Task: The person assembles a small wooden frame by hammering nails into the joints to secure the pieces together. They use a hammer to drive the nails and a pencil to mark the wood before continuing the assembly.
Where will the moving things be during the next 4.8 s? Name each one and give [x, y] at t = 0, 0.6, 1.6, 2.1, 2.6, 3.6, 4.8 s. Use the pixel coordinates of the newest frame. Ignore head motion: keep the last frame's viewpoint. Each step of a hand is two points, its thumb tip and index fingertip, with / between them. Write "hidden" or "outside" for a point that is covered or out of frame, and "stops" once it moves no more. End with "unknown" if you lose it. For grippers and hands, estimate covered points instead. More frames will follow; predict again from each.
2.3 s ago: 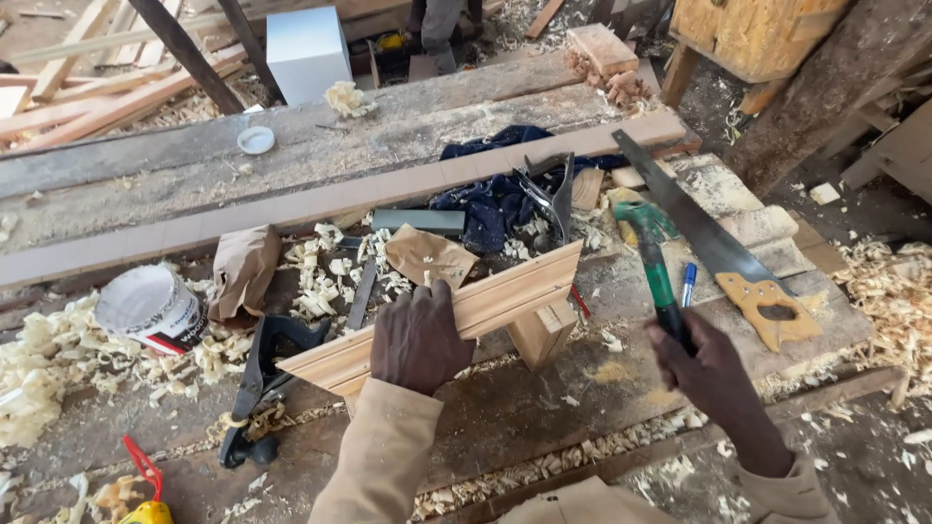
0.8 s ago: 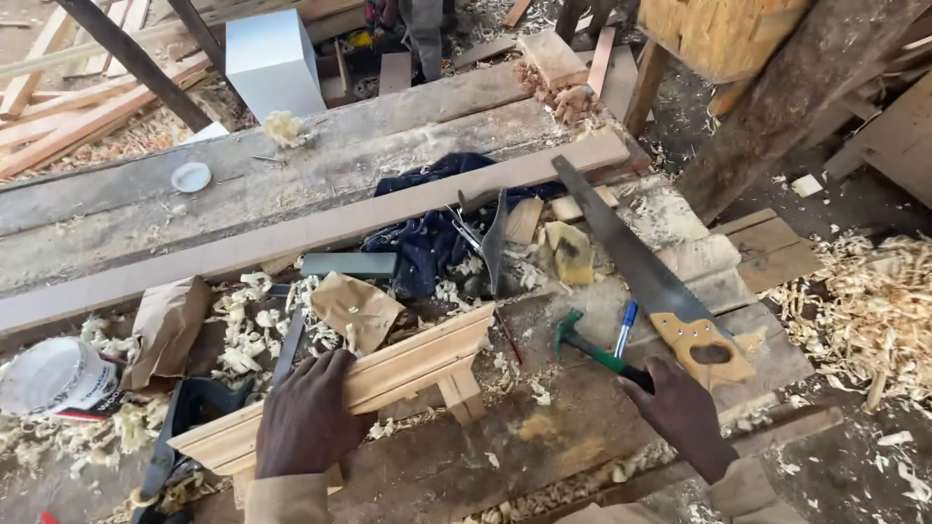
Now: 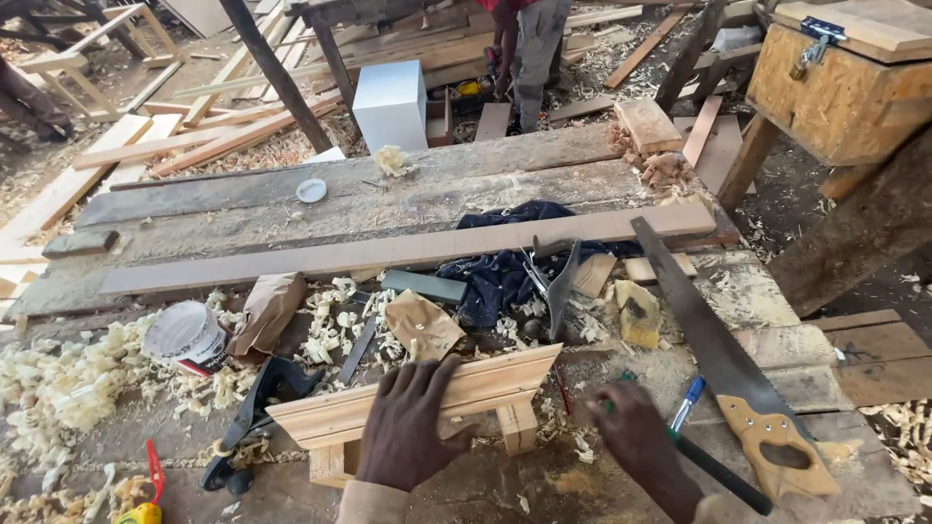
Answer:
green and black claw hammer: [679, 440] [636, 428] hidden hidden hidden [552, 422] [588, 441]
small wooden frame with moulding: [419, 403] [425, 393] hidden hidden [491, 394] [424, 396] [432, 388]
long steel nail: [373, 185] [373, 185] hidden hidden hidden [468, 357] [473, 351]
left hand: [482, 430]/[458, 360] [476, 400]/[453, 362] [409, 208]/[410, 191] [401, 176]/[404, 173] [422, 173]/[434, 169] [465, 350]/[489, 362] [498, 339]/[508, 345]
right hand: [589, 402]/[593, 401] [645, 450]/[653, 440] unknown

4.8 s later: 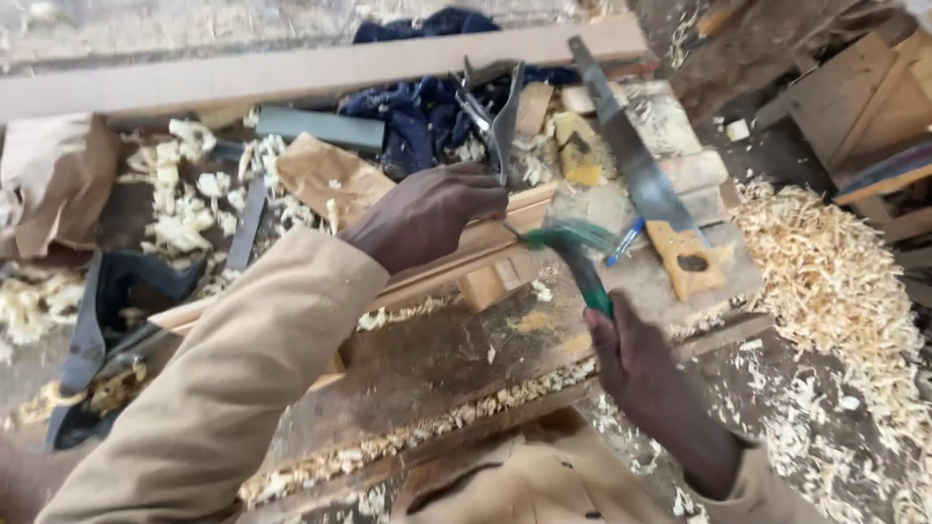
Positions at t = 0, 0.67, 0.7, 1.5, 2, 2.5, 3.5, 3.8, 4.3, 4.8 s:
green and black claw hammer: [594, 294] [648, 279] [648, 274] [828, 250] [848, 220] [585, 231] [564, 247] [434, 356] [344, 385] [330, 374]
small wooden frame with moulding: [396, 282] [403, 277] [403, 277] [395, 272] [396, 271] [390, 283] [317, 363] [278, 392] [159, 468] [119, 470]
long steel nail: [511, 230] [475, 204] [474, 203] [476, 202] [473, 195] [401, 243] [220, 366] [216, 372] [198, 382] [197, 370]
left hand: [486, 210]/[499, 215] [423, 187]/[456, 195] [421, 188]/[456, 195] [426, 189]/[461, 199] [422, 180]/[462, 189] [434, 172]/[450, 173] [172, 394]/[193, 372] [168, 387]/[183, 369] [166, 388]/[166, 376] [154, 384]/[162, 370]
right hand: [647, 319]/[653, 327] [641, 304]/[644, 339] [643, 302]/[643, 336] [761, 279]/[710, 262] [745, 246]/[701, 255] [575, 250]/[586, 266] [565, 269]/[559, 280] [470, 376]/[490, 393] [386, 397]/[412, 398] [379, 391]/[408, 397]

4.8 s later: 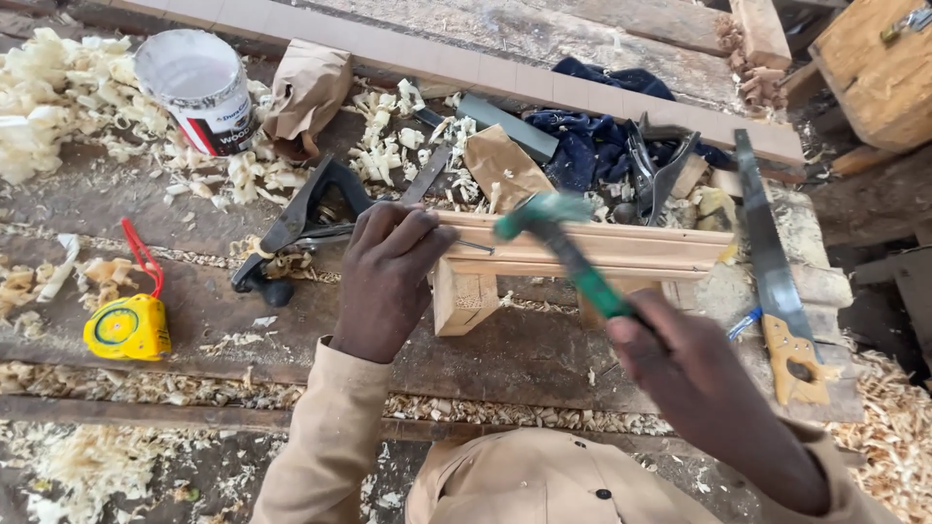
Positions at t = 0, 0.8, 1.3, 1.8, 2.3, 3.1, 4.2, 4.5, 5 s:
green and black claw hammer: [599, 291] [664, 298] [599, 309] [621, 310] [778, 319] [807, 361] stops
small wooden frame with moulding: [568, 255] [640, 266] [650, 276] [726, 290] [834, 329] [834, 329] [658, 488] [626, 517] [570, 339]
long steel nail: [473, 246] [488, 245] [489, 252] [557, 288] [629, 326] [648, 387] hidden hidden hidden
left hand: [437, 242]/[453, 233] [439, 236]/[465, 236] [445, 245]/[471, 247] [451, 256]/[484, 248] [605, 352]/[596, 338] [644, 403]/[646, 394] unknown
right hand: [623, 326]/[621, 349] [675, 337]/[669, 367] [615, 345]/[611, 358] [631, 343]/[627, 362] [759, 341]/[755, 354] [645, 417]/[619, 386] [424, 279]/[424, 259] [528, 296]/[531, 284] [607, 327]/[612, 328]

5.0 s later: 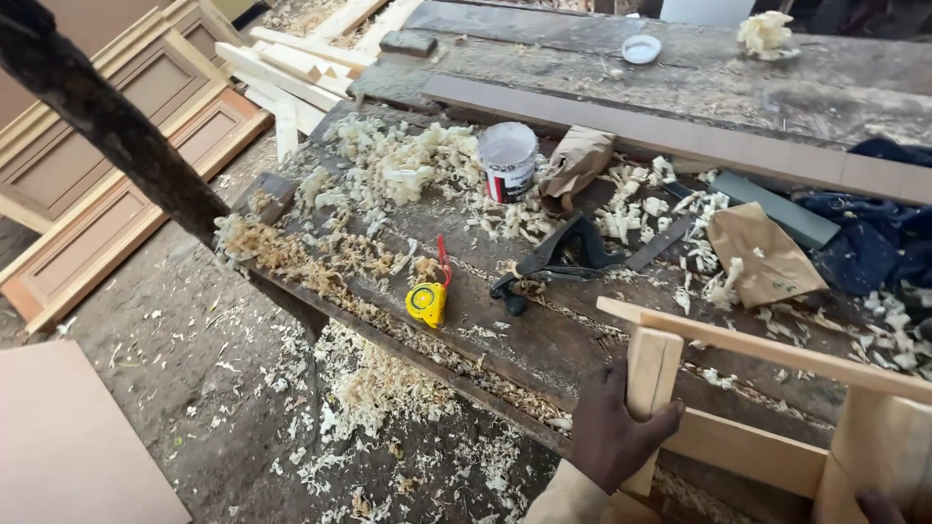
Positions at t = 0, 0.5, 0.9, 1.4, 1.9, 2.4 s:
small wooden frame with moulding: [765, 400] [806, 400] [855, 427] [812, 428] [921, 422] [788, 419]
left hand: [680, 407]/[640, 370] [691, 417]/[649, 404] [702, 425]/[653, 395] [708, 423]/[635, 371] [681, 418]/[631, 332] [567, 376]/[583, 354]
right hand: [861, 462]/[870, 468] [867, 496]/outside outside outside outside outside

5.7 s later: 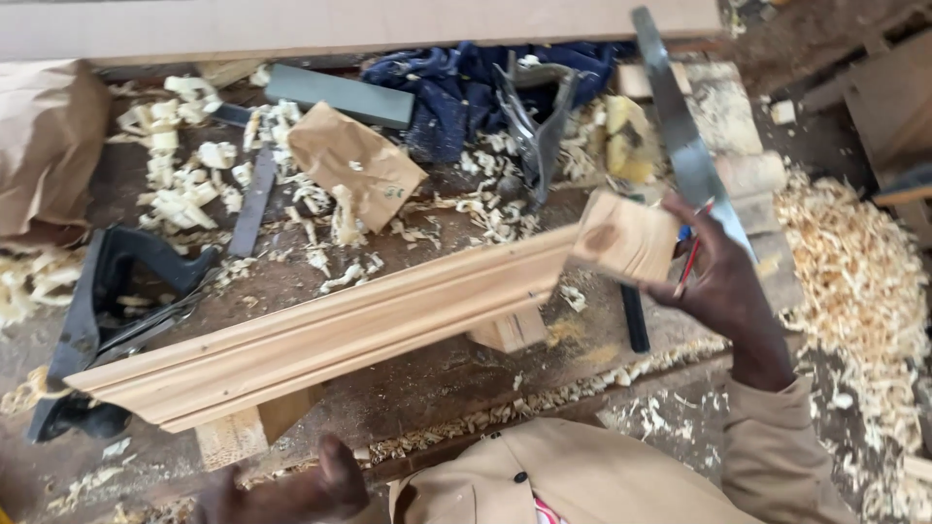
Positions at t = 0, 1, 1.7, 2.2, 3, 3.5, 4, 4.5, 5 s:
small wooden frame with moulding: [349, 335] [349, 335] [401, 308] [390, 282] [390, 269] [387, 264] [384, 261] [386, 257] [377, 241]
red pencil: [689, 262] [588, 390] [563, 369] [547, 349] [532, 346] [533, 344] [533, 343] [537, 342] [550, 345]
square wooden block: [626, 239] [465, 389] [466, 334] [452, 321] [453, 318] [452, 319] [452, 317] [455, 314] [454, 301]
left hand: [327, 436]/[213, 452] [428, 353]/[432, 345] [415, 304]/[405, 296] [419, 287]/[422, 273] [403, 281]/[409, 269] [402, 275]/[420, 257] [399, 275]/[420, 257] [396, 276]/[414, 260] [401, 271]/[419, 258]
right hand: [637, 288]/[662, 201] [547, 391]/[562, 332] [527, 363]/[548, 315] [515, 342]/[536, 298] [513, 344]/[530, 310] [515, 338]/[530, 304] [515, 337]/[533, 297] stops

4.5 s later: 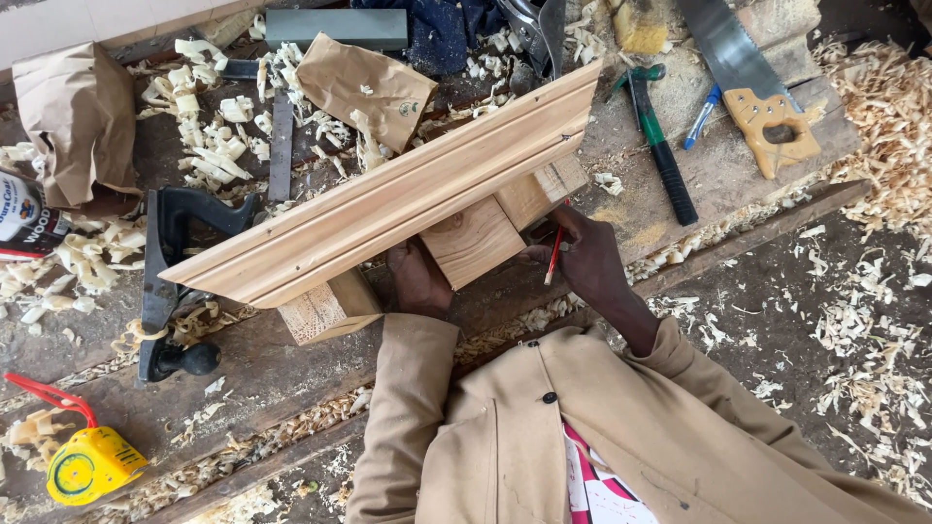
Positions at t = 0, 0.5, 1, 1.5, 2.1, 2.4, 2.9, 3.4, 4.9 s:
small wooden frame with moulding: [396, 201] [381, 181] [375, 185] [383, 194] [391, 207] [395, 206] [395, 206] [390, 198] [413, 230]
red pencil: [553, 253] [563, 245] [565, 244] [566, 250] [571, 266] [580, 279] [593, 256] [566, 240] [566, 260]
square wooden block: [470, 242] [467, 230] [467, 232] [467, 235] [472, 249] [476, 253] [480, 252] [470, 250] [474, 275]
left hand: [408, 214]/[423, 199] [411, 208]/[427, 196] [414, 212]/[424, 201] [418, 214]/[428, 201] [421, 221]/[418, 215] [415, 230]/[402, 232] [434, 233]/[410, 218] [504, 278]/[416, 235] [438, 292]/[418, 272]
right hand: [535, 252]/[546, 208] [530, 248]/[542, 203] [530, 250]/[541, 206] [529, 253]/[541, 203] [534, 261]/[546, 230] [536, 274]/[538, 252] [548, 249]/[569, 206] [514, 236]/[536, 202] [524, 253]/[546, 247]

